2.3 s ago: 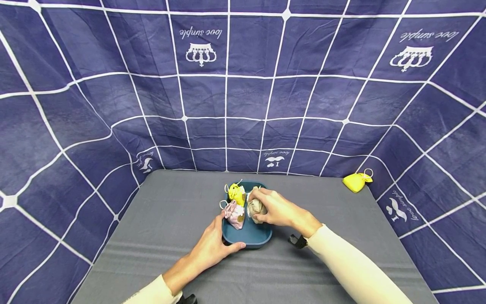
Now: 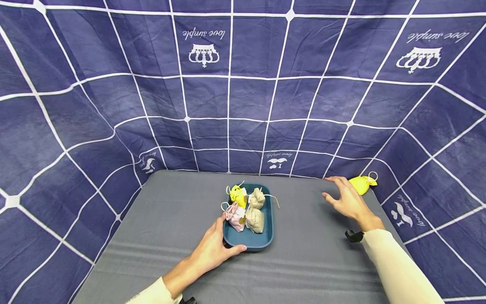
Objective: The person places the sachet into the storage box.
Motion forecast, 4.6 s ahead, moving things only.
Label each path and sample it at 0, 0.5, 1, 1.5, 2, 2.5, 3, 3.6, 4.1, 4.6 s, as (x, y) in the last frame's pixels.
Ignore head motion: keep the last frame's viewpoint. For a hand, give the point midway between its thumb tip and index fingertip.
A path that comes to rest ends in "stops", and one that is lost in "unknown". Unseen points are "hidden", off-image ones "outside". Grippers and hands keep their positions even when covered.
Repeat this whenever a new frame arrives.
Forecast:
yellow drawstring sachet: (361, 184) (361, 184) (361, 184) (357, 185) (356, 189) (356, 195) (355, 196) (354, 198) (352, 197) (349, 196)
right hand: (325, 188) (335, 186) (349, 184) (356, 188) (359, 193) (359, 199) (357, 199) (356, 199) (355, 197) (350, 196)

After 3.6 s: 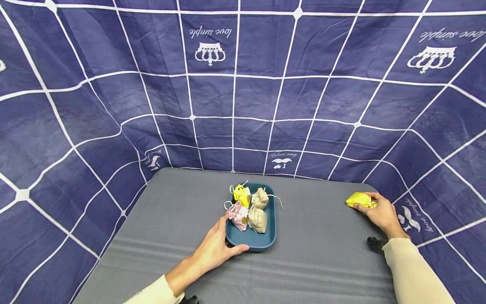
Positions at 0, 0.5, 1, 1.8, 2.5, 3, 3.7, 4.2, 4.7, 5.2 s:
yellow drawstring sachet: (359, 200) (358, 199) (354, 198) (343, 196) (331, 195) (323, 198) (311, 202) (302, 206) (290, 209) (276, 215)
right hand: (361, 202) (360, 199) (356, 198) (344, 196) (330, 195) (320, 198) (309, 202) (299, 207) (288, 211) (274, 216)

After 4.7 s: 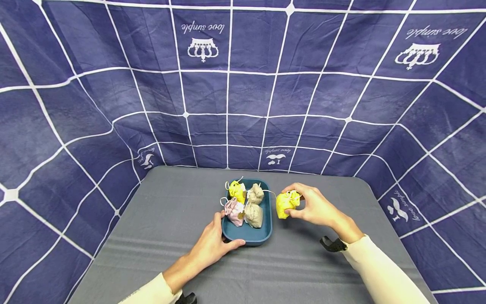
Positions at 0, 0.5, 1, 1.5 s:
yellow drawstring sachet: (286, 203) (274, 208) (261, 213) (249, 218)
right hand: (283, 206) (270, 210) (257, 215) (244, 220)

